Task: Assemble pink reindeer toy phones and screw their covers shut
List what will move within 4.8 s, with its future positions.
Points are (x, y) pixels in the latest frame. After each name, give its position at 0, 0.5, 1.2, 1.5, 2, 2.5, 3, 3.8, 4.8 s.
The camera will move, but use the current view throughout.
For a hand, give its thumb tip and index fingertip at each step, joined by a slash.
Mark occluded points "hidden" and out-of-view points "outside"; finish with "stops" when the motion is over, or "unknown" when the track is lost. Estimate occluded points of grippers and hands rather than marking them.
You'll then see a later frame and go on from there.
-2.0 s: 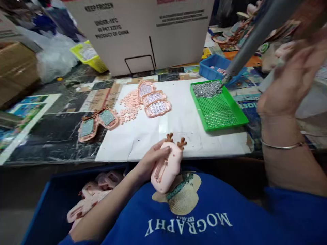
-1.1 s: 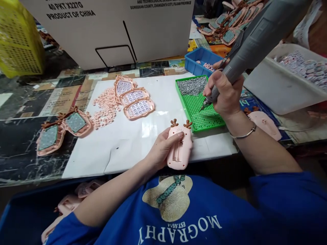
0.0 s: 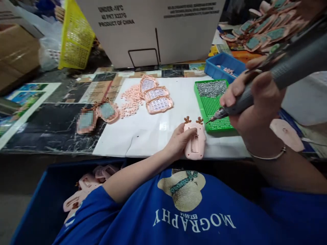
pink reindeer toy phone: (194, 140) (195, 141) (194, 144) (196, 152) (197, 152) (197, 146) (196, 148) (196, 145) (196, 148)
gray electric screwdriver: (278, 75) (274, 66) (274, 73) (304, 46) (279, 63) (287, 66) (253, 77) (250, 84) (255, 83)
left hand: (200, 130)/(195, 126) (201, 129)/(196, 126) (201, 132)/(195, 130) (203, 144)/(200, 139) (205, 144)/(201, 138) (204, 140)/(201, 134) (204, 140)/(202, 134) (203, 141)/(200, 132) (201, 140)/(199, 136)
right hand: (257, 75)/(253, 69) (228, 92)/(227, 86) (234, 99)/(234, 85) (249, 68)/(256, 67) (239, 77)/(241, 78) (260, 64)/(255, 68) (215, 104)/(215, 93) (227, 94)/(223, 87) (193, 120)/(201, 114)

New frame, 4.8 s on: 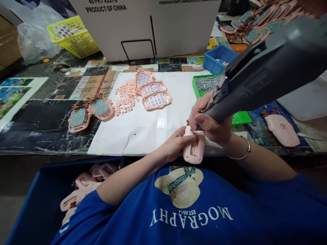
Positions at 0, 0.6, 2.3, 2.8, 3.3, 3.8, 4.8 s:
pink reindeer toy phone: (194, 144) (200, 151) (188, 122) (189, 121) (188, 121) stops
gray electric screwdriver: (261, 73) (292, 44) (278, 73) (300, 44) (285, 53) (312, 34) (291, 50)
left hand: (200, 136)/(197, 132) (207, 154)/(206, 148) (194, 121)/(191, 113) (194, 119)/(193, 115) (194, 119)/(192, 114) (192, 119)/(191, 114) (193, 118)/(189, 112)
right hand: (193, 116)/(201, 109) (246, 63)/(251, 63) (212, 113)/(209, 105) (248, 66)/(253, 66) (243, 69)/(247, 71) (252, 60)/(257, 60) unknown

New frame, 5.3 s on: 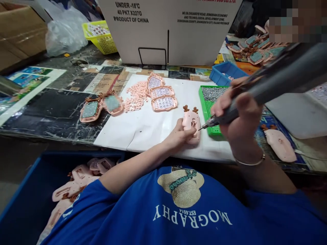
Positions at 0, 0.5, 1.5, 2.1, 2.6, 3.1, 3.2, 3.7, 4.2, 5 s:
pink reindeer toy phone: (192, 127) (176, 133) (155, 143) hidden hidden hidden hidden hidden hidden hidden
gray electric screwdriver: (273, 82) (241, 101) stops
pink antlered back cover with circuit board: (90, 110) (90, 110) (90, 110) (90, 110) (84, 112) (71, 115) (60, 113) (163, 126) (188, 123) (191, 124)
pink front cover with keypad: (165, 103) (165, 103) (165, 103) (165, 103) (165, 103) (165, 103) (165, 103) (165, 103) (167, 105) (178, 129)
left hand: (197, 129)/(192, 120) (177, 139)/(178, 129) (155, 128)/(161, 135) (72, 119)/(70, 118) (88, 109)/(82, 108) (79, 113)/(62, 107) (65, 111)/(48, 108) (159, 126)/(165, 132) (158, 97)/(158, 93) (176, 140)/(175, 135)
right hand: (235, 94)/(234, 88) (182, 134)/(181, 128) (161, 146)/(157, 136) (148, 135)/(143, 135) (145, 130)/(141, 131) (145, 132)/(147, 128) (150, 131)/(151, 127) (169, 115)/(155, 118) (195, 108)/(185, 112) (193, 107)/(185, 112)

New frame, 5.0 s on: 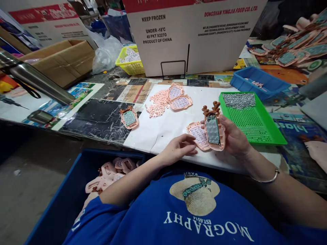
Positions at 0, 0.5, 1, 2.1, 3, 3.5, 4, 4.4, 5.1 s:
pink antlered back cover with circuit board: (214, 131) (201, 130) (198, 130) (193, 133) (204, 143) (201, 140) (201, 146) (203, 150) (197, 143)
pink front cover with keypad: (199, 135) (201, 137) (201, 137) (194, 137) (204, 145) (201, 137) (200, 145) (201, 151) (196, 145)
left hand: (199, 146)/(196, 141) (203, 162)/(208, 157) (202, 160)/(208, 156) (190, 132)/(189, 128) (198, 143)/(197, 136) (199, 146)/(204, 133) (196, 139)/(199, 133) (196, 144)/(196, 137) (190, 144)/(189, 129)
right hand: (218, 114)/(208, 119) (195, 132)/(195, 119) (193, 130)/(194, 120) (190, 139)/(192, 121) (207, 135)/(204, 132) (205, 144)/(200, 132) (203, 137)/(199, 136) (201, 141)/(196, 139) (192, 153)/(198, 129)

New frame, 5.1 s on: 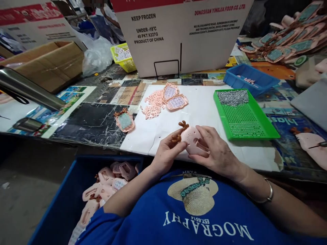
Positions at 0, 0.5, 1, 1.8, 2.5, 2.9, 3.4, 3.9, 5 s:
gray electric screwdriver: (268, 87) (268, 87) (268, 87) (268, 87) (268, 87) (268, 87) hidden hidden (324, 69)
pink antlered back cover with circuit board: (194, 142) (190, 149) (189, 148) (193, 149) (190, 138) (195, 141) (198, 137) (199, 166) (218, 143)
pink front cover with keypad: (194, 144) (190, 150) (189, 149) (193, 147) (190, 135) (195, 140) (199, 134) hidden hidden
left hand: (187, 143)/(186, 127) (187, 171)/(191, 137) (185, 170)/(186, 133) (191, 153)/(188, 140) (186, 142)/(179, 135) (198, 148)/(194, 137) (192, 140)/(185, 133) (201, 152)/(204, 154) (226, 132)/(220, 133)
right hand: (191, 152)/(194, 127) (192, 163)/(189, 134) (191, 161)/(187, 135) (193, 142)/(190, 139) (200, 141)/(201, 139) (201, 138)/(195, 135) (212, 139)/(210, 130) unknown

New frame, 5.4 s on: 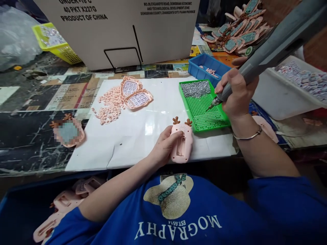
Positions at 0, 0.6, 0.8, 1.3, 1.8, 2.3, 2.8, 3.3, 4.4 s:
gray electric screwdriver: (268, 51) (265, 57) (259, 60) (260, 62) (275, 51) (261, 71) (250, 65) (270, 56) (253, 71)
right hand: (241, 63)/(227, 57) (226, 75)/(231, 72) (224, 76)/(228, 75) (222, 78)/(228, 76) (230, 72)/(235, 68) (217, 99)/(218, 81) (197, 112)/(201, 102) (227, 77)/(238, 70) (212, 86)/(215, 70)

